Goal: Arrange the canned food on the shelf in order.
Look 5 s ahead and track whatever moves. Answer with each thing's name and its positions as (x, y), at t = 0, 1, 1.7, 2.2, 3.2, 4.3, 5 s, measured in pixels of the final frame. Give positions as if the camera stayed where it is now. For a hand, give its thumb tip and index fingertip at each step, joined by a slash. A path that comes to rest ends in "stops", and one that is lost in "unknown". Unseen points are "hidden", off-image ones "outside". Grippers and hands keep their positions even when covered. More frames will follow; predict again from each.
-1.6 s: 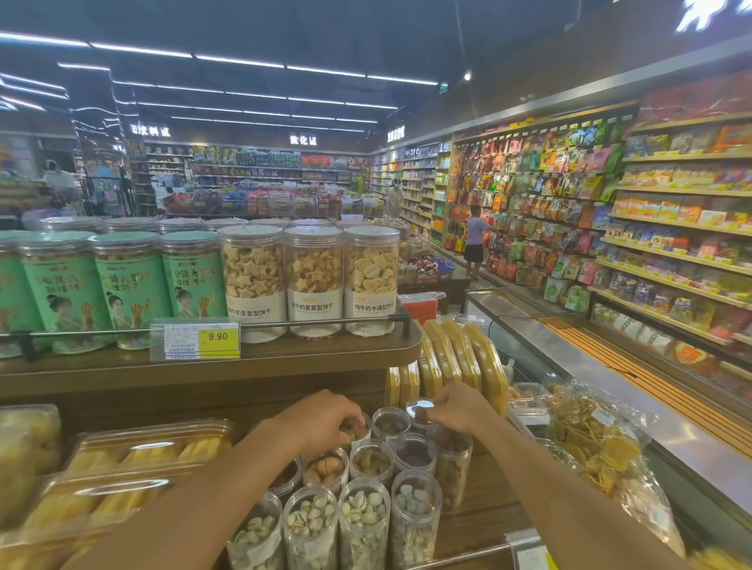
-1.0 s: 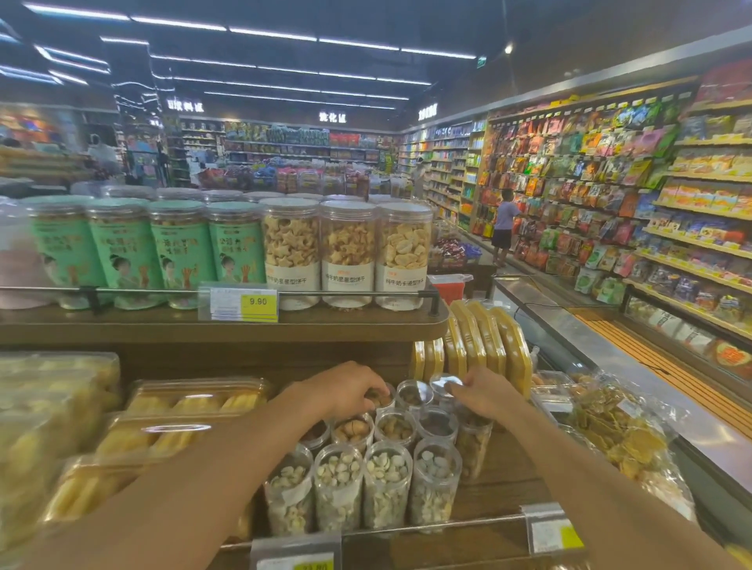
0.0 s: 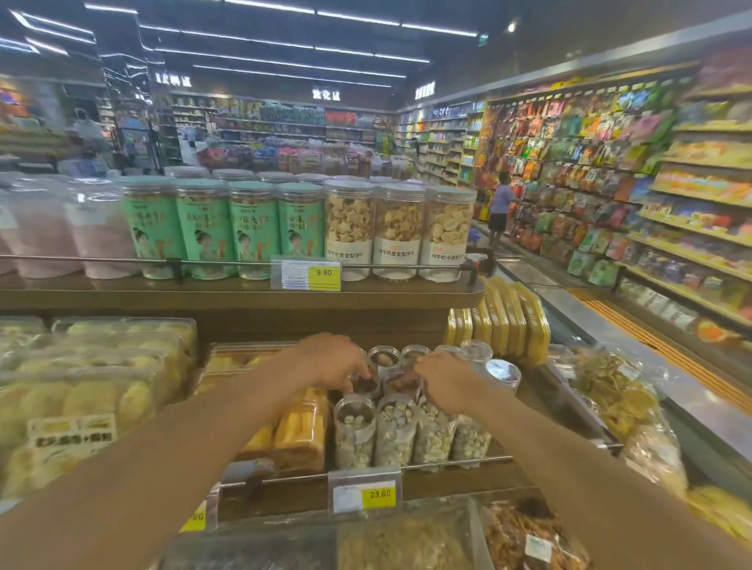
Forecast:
left hand: (353, 388)/(368, 374) (345, 390)/(352, 377) (345, 390)/(359, 373) (345, 390)/(359, 373) (346, 392)/(358, 374) (421, 376)/(439, 365) (425, 387)/(441, 376)
right hand: (436, 379)/(421, 379) (406, 385)/(400, 378) (406, 382)/(397, 376) (403, 386)/(399, 379) (402, 384)/(399, 384) (476, 377)/(473, 375) (483, 381)/(467, 377)

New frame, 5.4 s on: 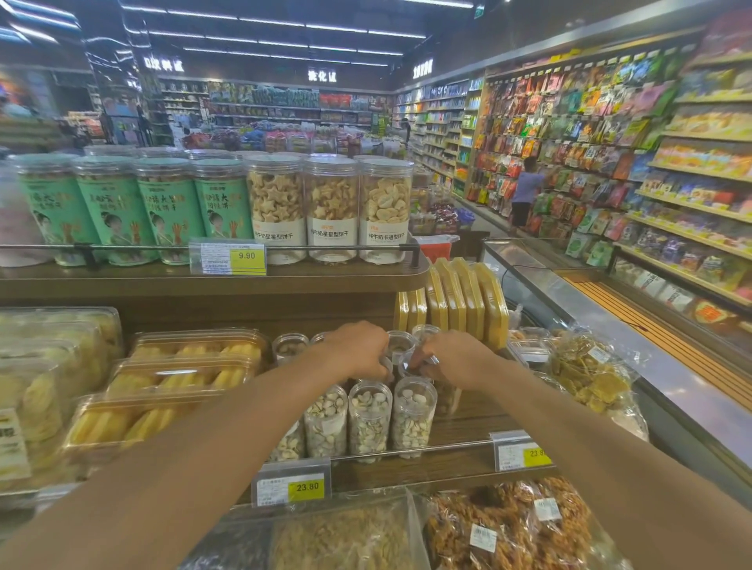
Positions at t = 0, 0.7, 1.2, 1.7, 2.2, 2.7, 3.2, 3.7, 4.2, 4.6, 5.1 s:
clear jar of pistachios: (288, 441) (288, 441) (288, 441) (288, 441) (288, 441) (288, 441) (288, 441) (288, 441) (288, 441) (274, 437) (253, 449)
clear jar of pistachios: (369, 421) (369, 421) (369, 421) (369, 421) (369, 421) (369, 421) (369, 421) (369, 421) (369, 421) (367, 427) (360, 443)
clear jar of brown nuts: (448, 396) (448, 396) (448, 396) (448, 396) (448, 396) (446, 387) (446, 378) (444, 380) (440, 376) (435, 386) (435, 386)
left hand: (385, 374)/(374, 362) (366, 370)/(391, 363) (362, 364)/(385, 368) (368, 373)/(378, 364) (385, 373)/(379, 359) (372, 372)/(384, 361) (384, 363)/(411, 359) (378, 365)/(410, 363) (377, 352)/(401, 348) (299, 408)/(292, 381) (276, 430)/(295, 395)
right hand: (425, 365)/(408, 365) (432, 373)/(420, 360) (420, 376)/(410, 361) (440, 367)/(413, 361) (433, 360)/(409, 361) (433, 369)/(416, 360) (470, 365)/(455, 363) (454, 378)/(446, 362) (458, 371)/(445, 353) (370, 390)/(356, 374) (325, 425)/(336, 400)

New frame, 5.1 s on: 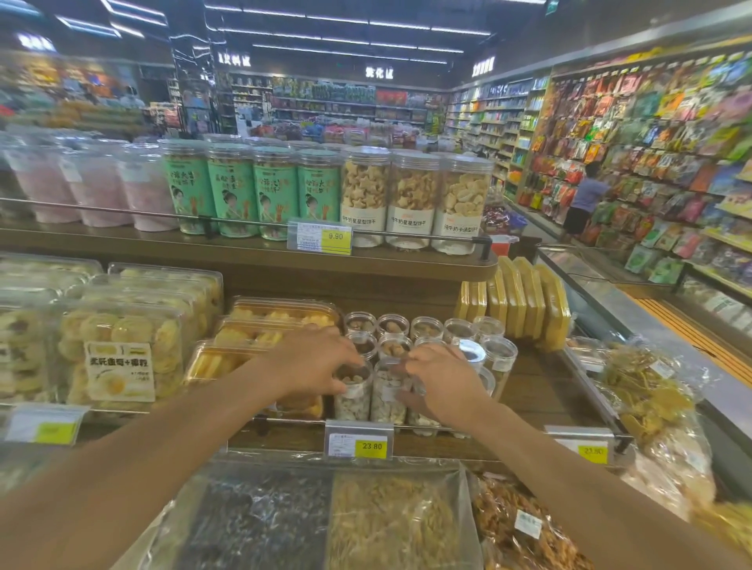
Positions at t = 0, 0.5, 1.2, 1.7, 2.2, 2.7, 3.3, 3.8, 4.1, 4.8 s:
clear jar of pistachios: (353, 394) (381, 391) (381, 391) (381, 391) (381, 391) (370, 414) (353, 402) (361, 396) (355, 406) (355, 406)
clear jar of pistachios: (423, 414) (429, 400) (434, 402) (433, 400) stops
clear jar of brown nuts: (498, 362) (498, 362) (498, 362) (498, 362) (498, 362) (498, 362) (498, 362) (498, 362) (511, 367) (502, 383)
left hand: (352, 390)/(367, 364) (421, 382)/(433, 357) (448, 396)/(456, 370) (432, 390)/(448, 380) (436, 390)/(448, 379) (392, 390)/(394, 357) (354, 398)/(360, 362) (385, 398)/(381, 341) (438, 382)/(433, 337) (425, 364)/(410, 332)
right hand: (395, 392)/(402, 374) (488, 353)/(477, 350) (496, 398)/(480, 366) (511, 401)/(489, 372) (476, 401)/(483, 383) (433, 397)/(436, 356) (429, 395)/(431, 362) (450, 384)/(451, 361) (507, 344)/(530, 335) (471, 337)/(488, 327)

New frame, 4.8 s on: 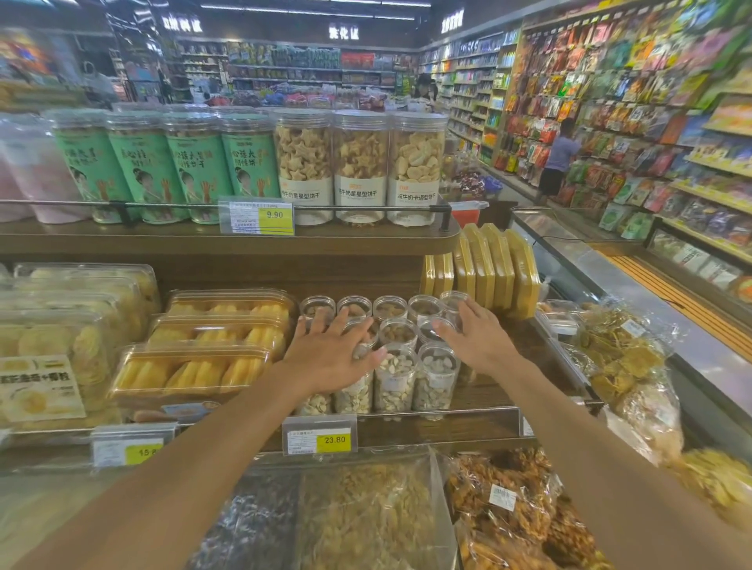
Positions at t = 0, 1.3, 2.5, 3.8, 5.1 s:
clear jar of brown nuts: (465, 364) (474, 343) stops
left hand: (385, 349)/(371, 314) (373, 332)/(370, 303) (438, 305)/(468, 303) (368, 317)/(391, 300) (355, 389)/(352, 349)
right hand: (434, 315)/(455, 301) (397, 327)/(404, 307) (484, 341)/(498, 324) (477, 323)/(470, 306) (403, 381)/(398, 351)

